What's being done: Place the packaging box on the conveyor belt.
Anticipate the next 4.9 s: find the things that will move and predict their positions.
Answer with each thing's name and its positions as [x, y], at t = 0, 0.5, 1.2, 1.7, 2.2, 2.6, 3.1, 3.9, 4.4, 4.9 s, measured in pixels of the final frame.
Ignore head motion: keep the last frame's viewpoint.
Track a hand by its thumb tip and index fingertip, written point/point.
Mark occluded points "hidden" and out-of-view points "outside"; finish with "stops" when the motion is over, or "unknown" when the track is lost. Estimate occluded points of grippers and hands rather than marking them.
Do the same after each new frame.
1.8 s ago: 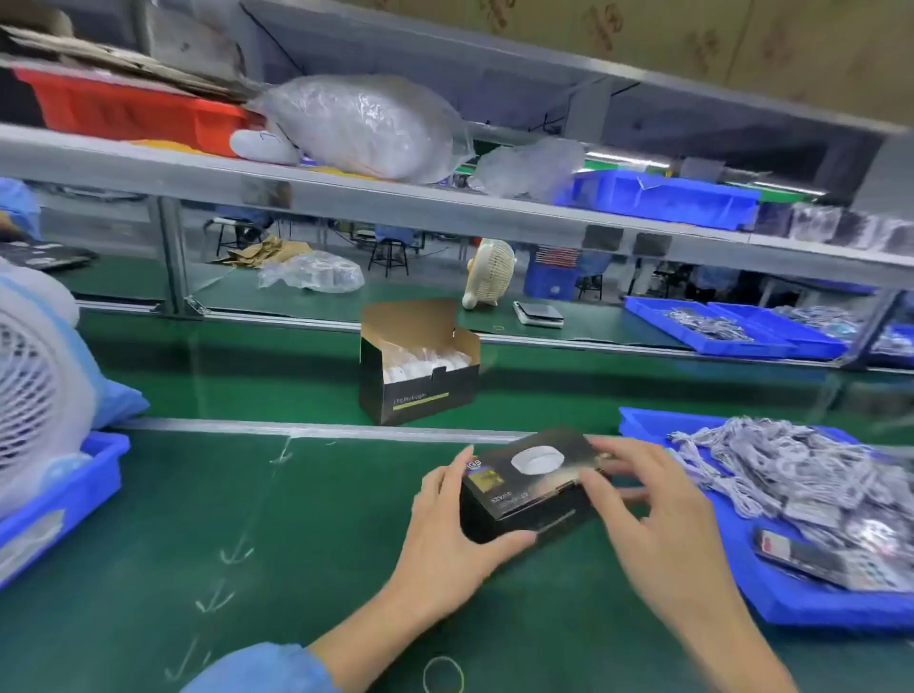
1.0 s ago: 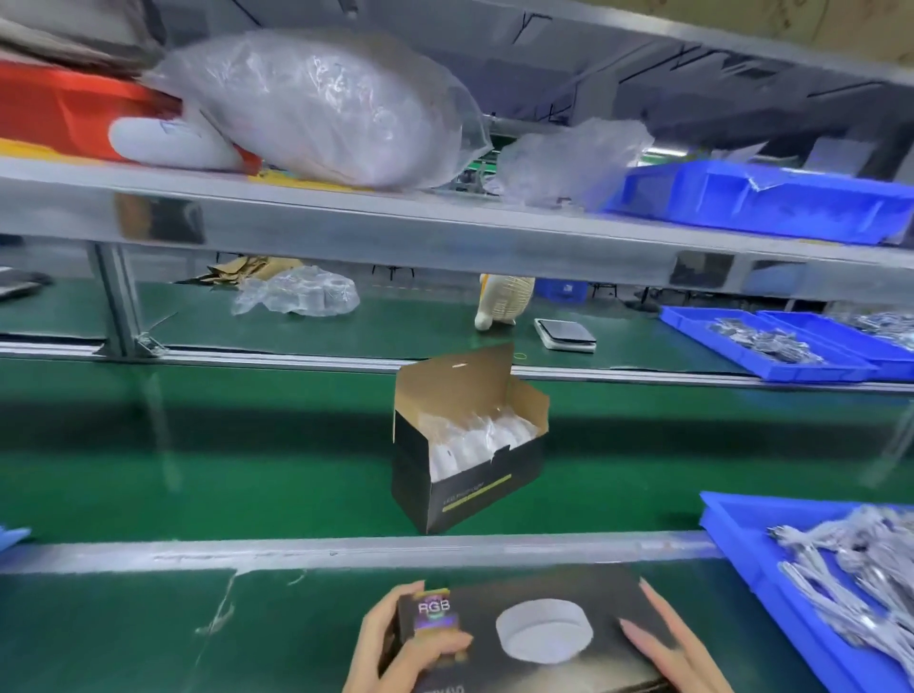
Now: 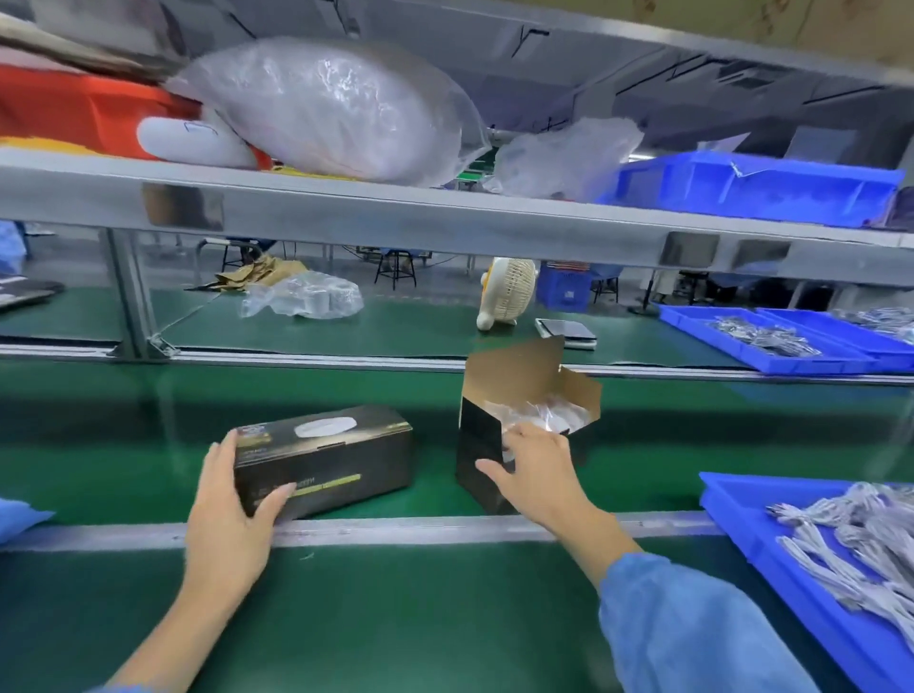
black LED puck light box: [526, 426] [465, 531] outside [511, 649] [421, 586] outside outside outside outside [486, 667]
blue tray of cables and remotes: [828, 564] [828, 564] [828, 564] [895, 630] outside outside stops
remote control in plastic sleeve: outside outside hidden hidden outside [755, 667] [790, 672] hidden hidden [402, 638]
left hand: [288, 490]/[244, 434] [426, 576]/[393, 482] outside/[501, 612] outside/[417, 552] [380, 658]/[354, 517] outside/[380, 542] outside/[383, 591] outside/[324, 570] outside outside
right hand: [478, 455]/[504, 461] [385, 584]/[385, 562] outside outside outside [761, 674]/[748, 625] [814, 685]/[793, 641] [678, 621]/[622, 603] [830, 650]/[794, 597] [472, 655]/[466, 620]

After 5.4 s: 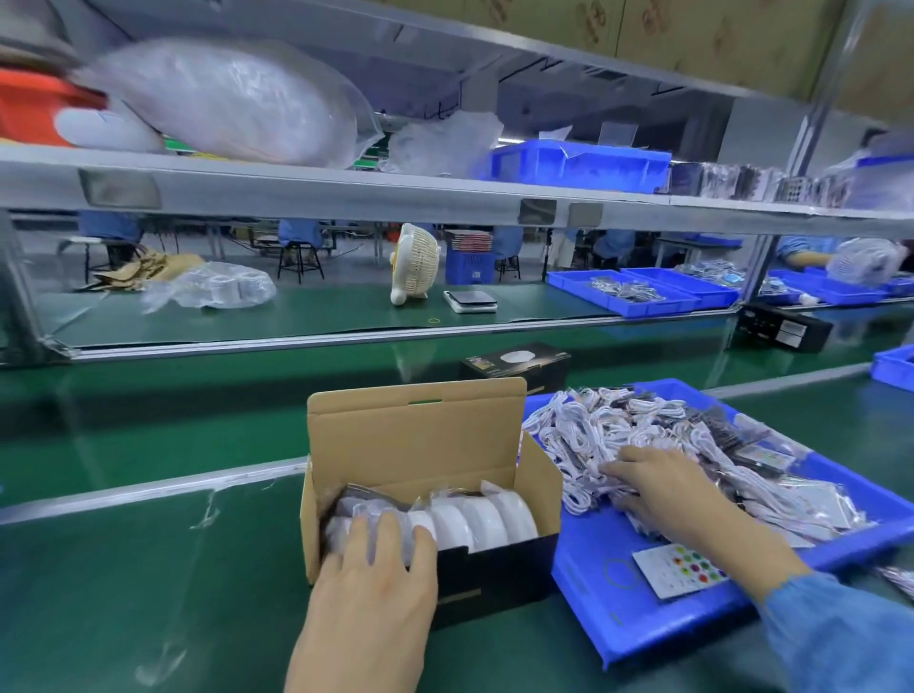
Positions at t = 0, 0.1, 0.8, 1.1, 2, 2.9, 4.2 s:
black LED puck light box: [431, 517] [432, 518] [435, 519] [435, 517] [432, 525] [440, 566] [423, 558]
left hand: [379, 661]/[386, 569] [381, 645]/[387, 575] [391, 634]/[395, 566] [404, 584]/[399, 571] [341, 514]/[338, 462] [380, 577]/[372, 534] [360, 586]/[329, 531]
right hand: [620, 492]/[597, 470] [620, 448]/[604, 439] [552, 459]/[546, 459] [456, 445]/[477, 424] [314, 553]/[325, 546] [507, 563]/[482, 508] [491, 548]/[478, 532]

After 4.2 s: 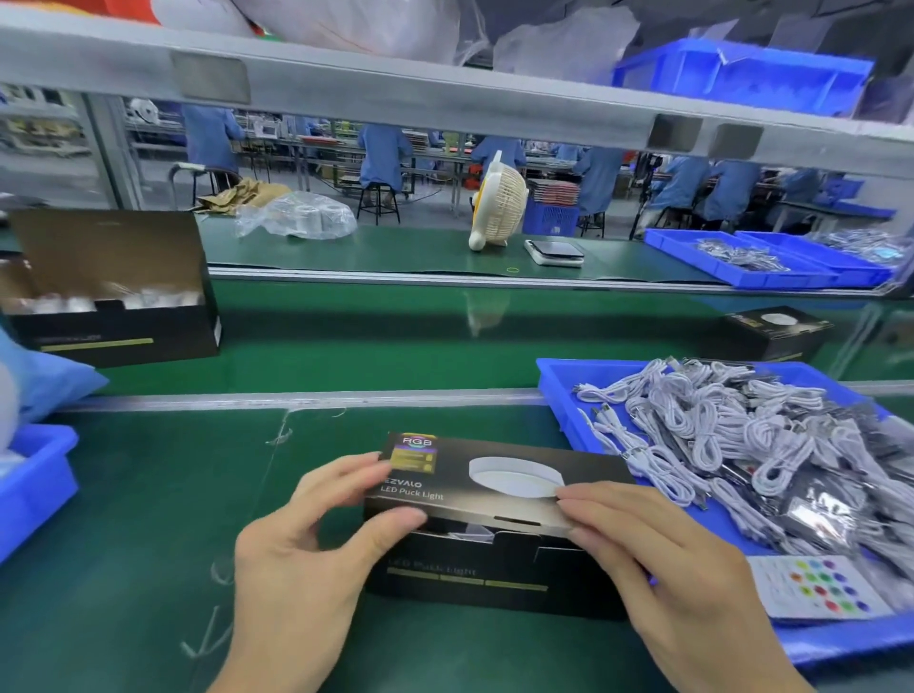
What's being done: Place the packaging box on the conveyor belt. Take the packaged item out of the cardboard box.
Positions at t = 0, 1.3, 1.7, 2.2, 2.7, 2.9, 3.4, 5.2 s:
black LED puck light box: [500, 522] [492, 515] [495, 510] [471, 525] [458, 513] [452, 512] [442, 505] [774, 329]
black LED puck light box: [114, 293] [114, 293] [114, 293] [114, 293] [114, 293] [114, 293] [114, 293] [372, 424]
blue tray of cables and remotes: [757, 479] [757, 479] [757, 479] [757, 479] [757, 479] [757, 479] [757, 479] [842, 497]
left hand: [430, 539]/[400, 474] [408, 492]/[428, 461] [407, 521]/[424, 468] [408, 551]/[399, 522] [388, 556]/[384, 489] [395, 544]/[395, 503] [390, 531]/[399, 511] [348, 484]/[268, 372]
right hand: [580, 526]/[564, 503] [547, 530]/[542, 509] [546, 536]/[545, 517] [534, 533]/[522, 499] [490, 515]/[486, 498] [494, 520]/[486, 505] [471, 521]/[453, 462] [589, 498]/[569, 432]

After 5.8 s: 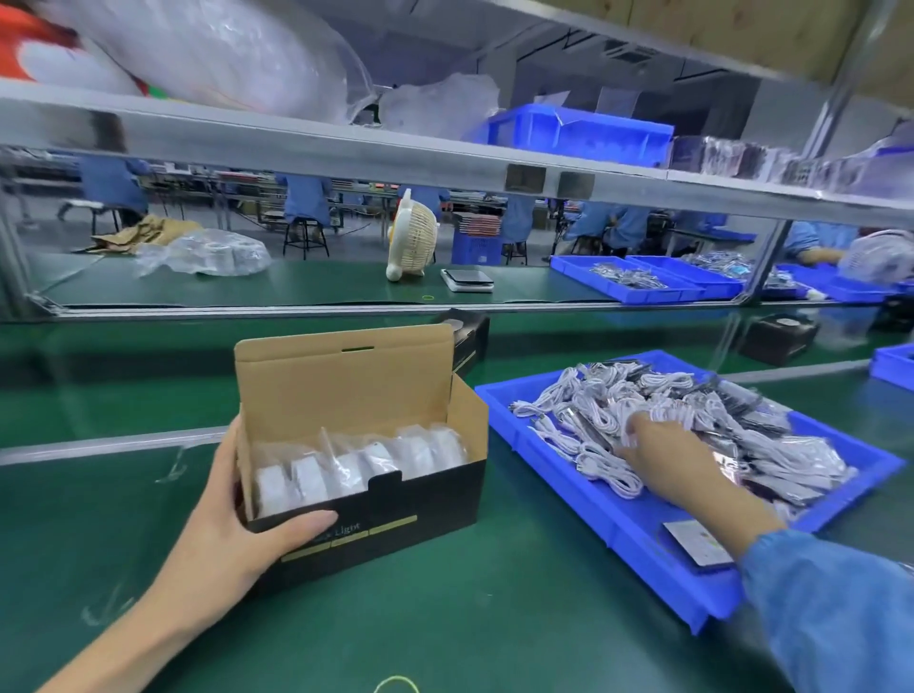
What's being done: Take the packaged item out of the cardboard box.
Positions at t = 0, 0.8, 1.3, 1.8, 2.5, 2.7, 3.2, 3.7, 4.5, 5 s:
black LED puck light box: [360, 469] [392, 466] [375, 451] [375, 448] [389, 462] [390, 464] [377, 471] [393, 475] [394, 483] [388, 530]
small shiny accessory packet: hidden hidden [713, 457] [704, 450] [425, 446] [417, 459] hidden hidden hidden hidden
left hand: [336, 532]/[268, 401] [356, 514]/[337, 425] [395, 514]/[364, 490] [418, 516]/[408, 424] [426, 567]/[410, 468] [404, 603]/[394, 497] [445, 560]/[390, 424] [396, 651]/[361, 559] [301, 482]/[305, 443] [314, 552]/[305, 506]
right hand: [616, 447]/[638, 440] [635, 451]/[627, 425] [366, 441]/[356, 440] [690, 463]/[707, 451] [448, 418]/[420, 425] [458, 434]/[448, 442] [620, 453]/[613, 441] [380, 407]/[381, 408] [510, 353]/[504, 322] [458, 523]/[452, 494]

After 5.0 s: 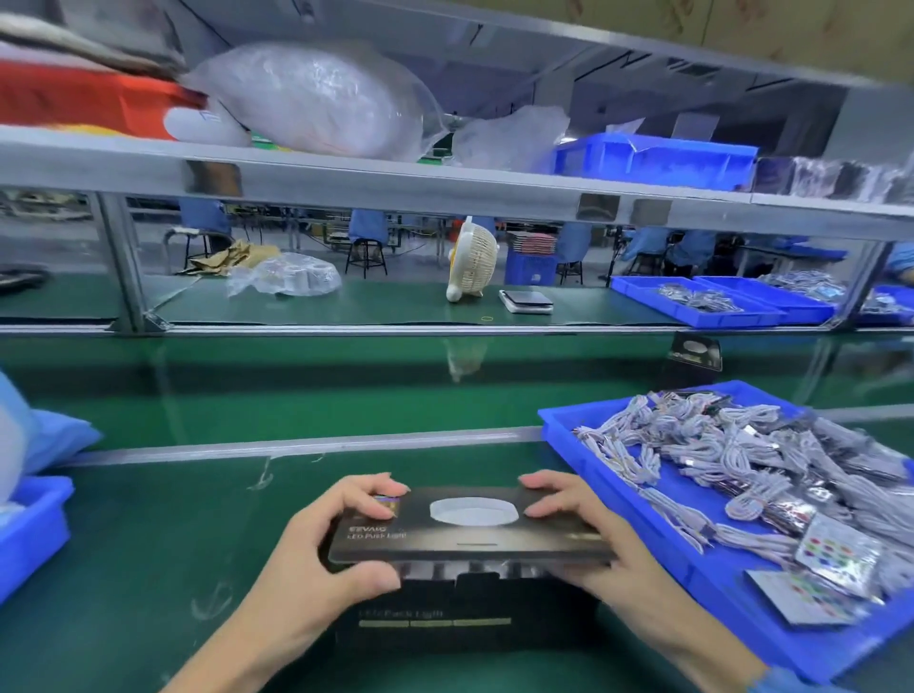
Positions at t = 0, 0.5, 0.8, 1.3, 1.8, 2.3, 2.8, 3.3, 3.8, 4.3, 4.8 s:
black LED puck light box: [468, 557] [466, 563] [455, 563] [449, 555] [454, 549] [450, 558] [457, 554] [458, 548] [417, 497] [483, 406] hidden
left hand: [400, 573]/[389, 526] [402, 552]/[423, 525] [406, 562]/[423, 527] [394, 573]/[383, 560] [425, 566]/[381, 567] [390, 565]/[379, 538] [406, 561]/[407, 548] [416, 560]/[415, 540] [282, 481]/[304, 462] [385, 530]/[396, 522] outside
right hand: [535, 556]/[529, 526] [548, 580]/[531, 541] [501, 566]/[500, 545] [466, 566]/[467, 544] [469, 569]/[467, 544] [469, 569]/[467, 544] [471, 568]/[479, 566] [461, 557]/[440, 479] [438, 508]/[432, 431] [491, 548]/[493, 510] outside

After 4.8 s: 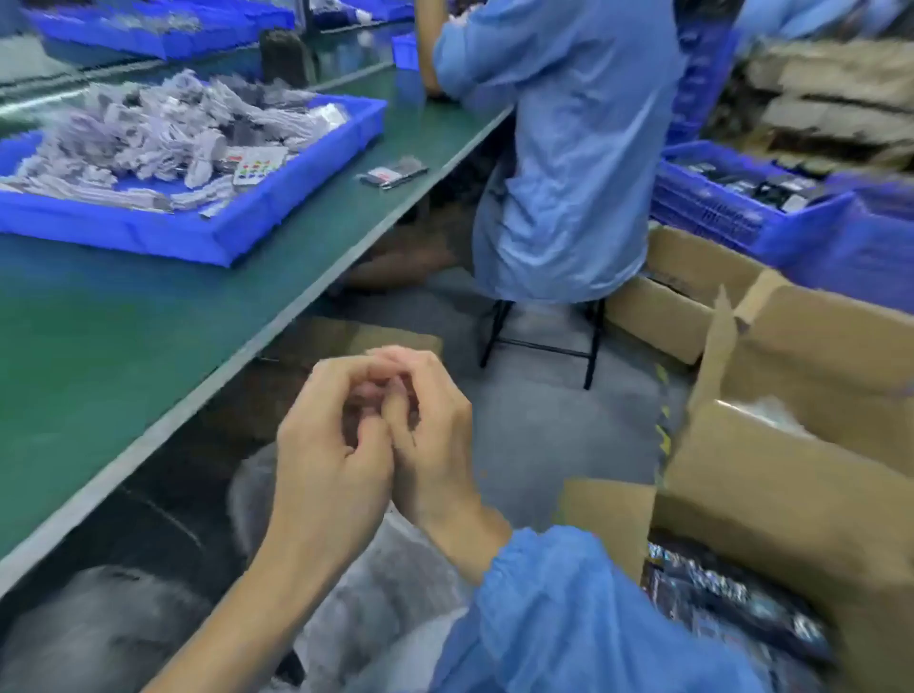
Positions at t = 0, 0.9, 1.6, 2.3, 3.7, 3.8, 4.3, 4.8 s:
bundle of wrapped black remotes: hidden outside outside outside [718, 558] [721, 558] [766, 553] [743, 544]
bundle of wrapped black remotes: hidden hidden hidden outside outside outside [840, 565] [795, 575]
left hand: [372, 421]/[408, 374] [631, 557]/[635, 515] [596, 464]/[596, 432] [691, 619]/[695, 576] [715, 564]/[715, 563] [721, 564]/[713, 561] [756, 576]/[779, 588] [738, 515]/[763, 551]
right hand: [400, 380]/[378, 359] [601, 635]/[619, 637] [691, 677]/[699, 674] outside outside outside [765, 520]/[793, 479] [801, 524]/[830, 488]

